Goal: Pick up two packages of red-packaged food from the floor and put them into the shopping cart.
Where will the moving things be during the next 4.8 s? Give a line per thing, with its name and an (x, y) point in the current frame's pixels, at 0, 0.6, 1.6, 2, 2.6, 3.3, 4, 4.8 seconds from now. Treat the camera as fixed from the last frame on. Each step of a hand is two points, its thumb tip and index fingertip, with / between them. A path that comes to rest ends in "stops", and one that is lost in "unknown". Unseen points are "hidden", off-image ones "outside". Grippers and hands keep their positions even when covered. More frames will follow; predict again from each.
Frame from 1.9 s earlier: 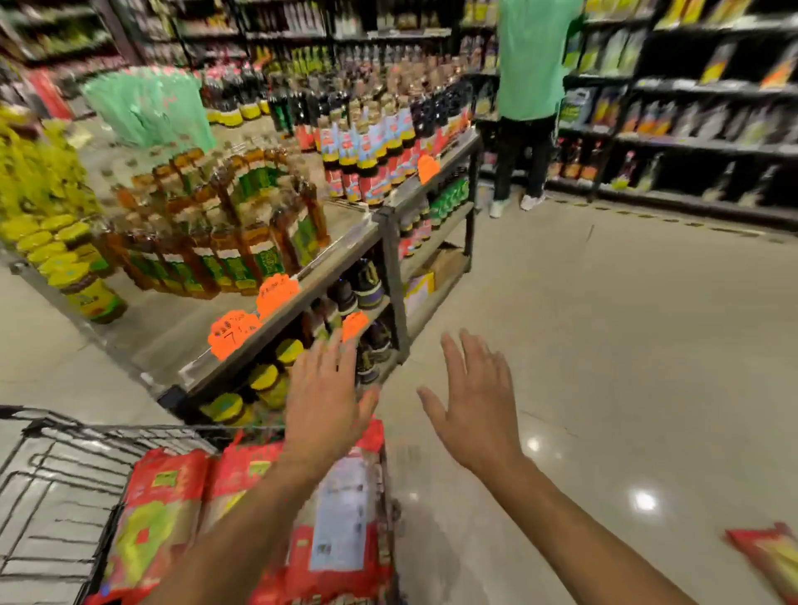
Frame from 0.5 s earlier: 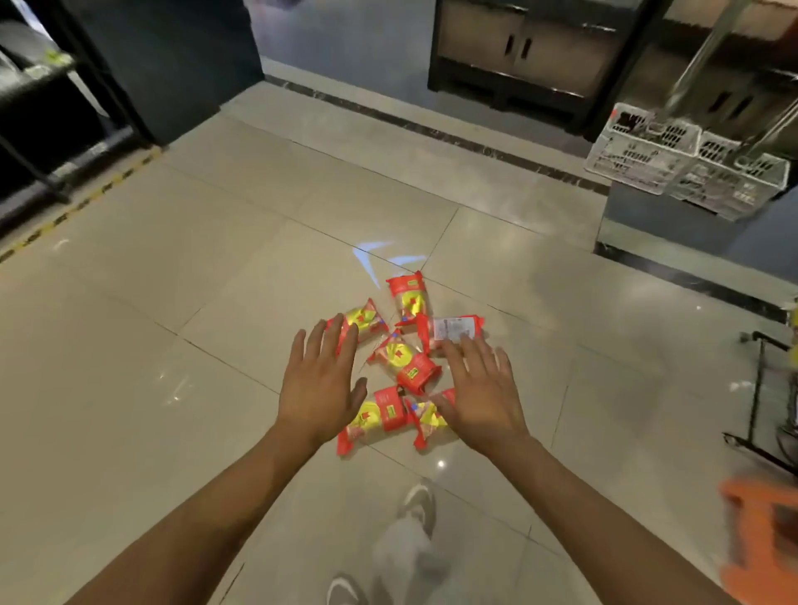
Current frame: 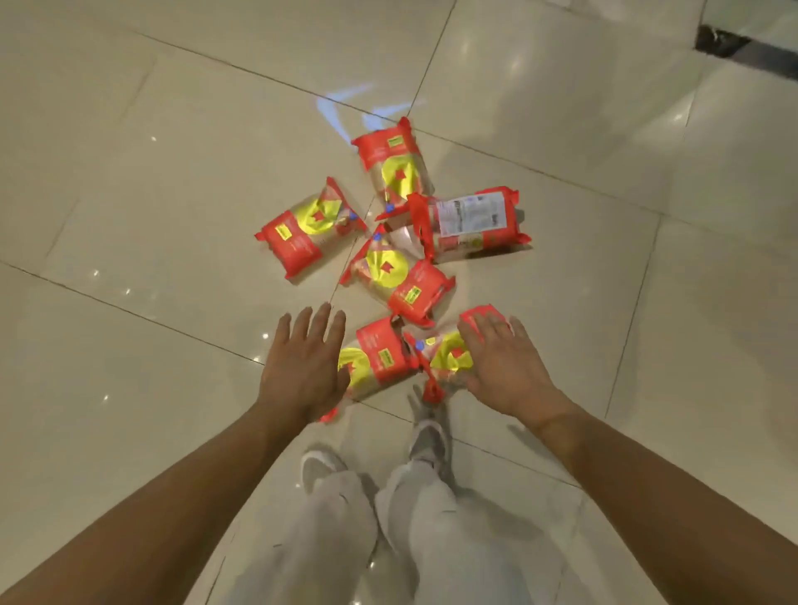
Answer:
left hand: (347, 374)/(332, 321) (371, 362)/(364, 335) unknown
right hand: (455, 376)/(463, 322) (462, 350)/(446, 328) unknown

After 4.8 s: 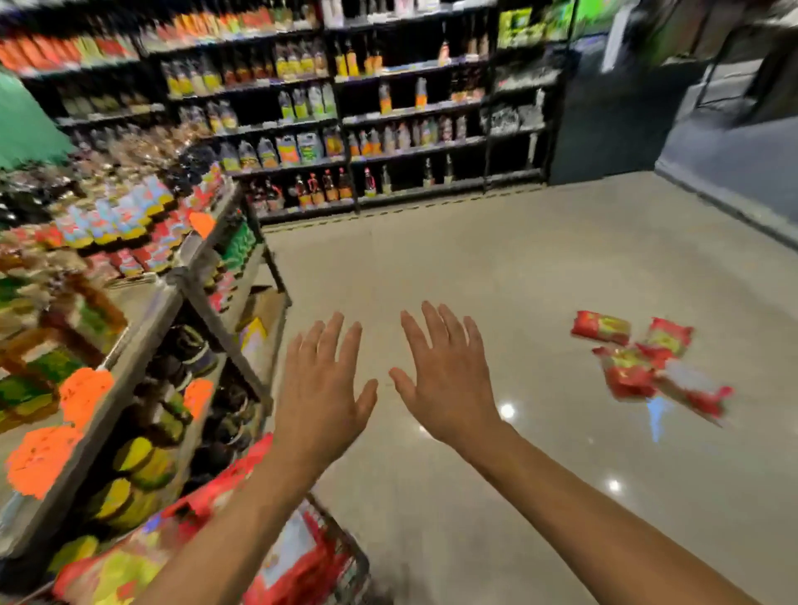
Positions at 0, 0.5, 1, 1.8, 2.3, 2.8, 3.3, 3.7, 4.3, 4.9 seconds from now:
red and gold package: (601, 327) (601, 327) (601, 327) (601, 327) (601, 327) (597, 326) (611, 262) (629, 135) (529, 134) (353, 533)
red and gold package: (626, 371) (626, 371) (626, 371) (626, 371) (626, 371) (617, 366) (654, 297) (687, 150) (551, 131) (357, 395)
left hand: (375, 381)/(351, 329) (643, 302)/(634, 256) (635, 228)/(631, 204) (641, 217)/(648, 204) (603, 295)/(608, 288) (597, 325)/(593, 322) (611, 264)/(602, 260) (629, 140)/(610, 141) (531, 152)/(484, 157) (368, 521)/outside
right hand: (389, 366)/(407, 312) (686, 305)/(722, 275) (685, 231)/(704, 231) (674, 240)/(694, 239) (626, 315)/(641, 328) (614, 360)/(634, 367) (652, 288)/(672, 299) (684, 147)/(708, 148) (557, 142)/(556, 127) (369, 400)/(344, 363)

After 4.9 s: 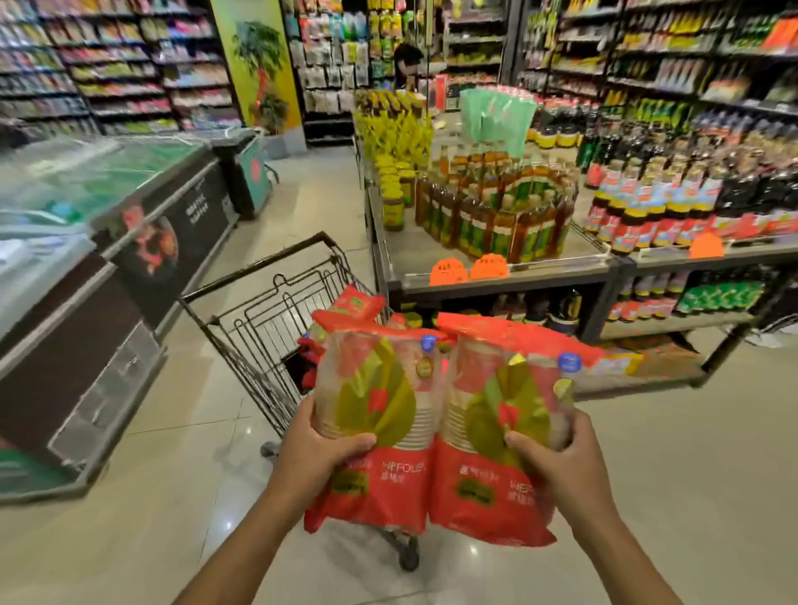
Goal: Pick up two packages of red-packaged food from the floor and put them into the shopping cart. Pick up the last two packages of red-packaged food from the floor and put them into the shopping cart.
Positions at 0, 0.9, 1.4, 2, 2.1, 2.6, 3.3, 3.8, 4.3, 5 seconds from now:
red and gold package: (374, 427) (350, 309) (333, 299) (332, 292) stops
red and gold package: (505, 428) (438, 400) (435, 402) stops
left hand: (385, 441)/(340, 394) (351, 305)/(346, 298) (331, 295)/(326, 291) (396, 285)/(409, 267) (424, 296)/(443, 274) outside unknown
right hand: (500, 440)/(539, 411) (436, 377)/(456, 389) (428, 374)/(457, 385) (431, 318)/(466, 314) (444, 314)/(484, 307) outside unknown

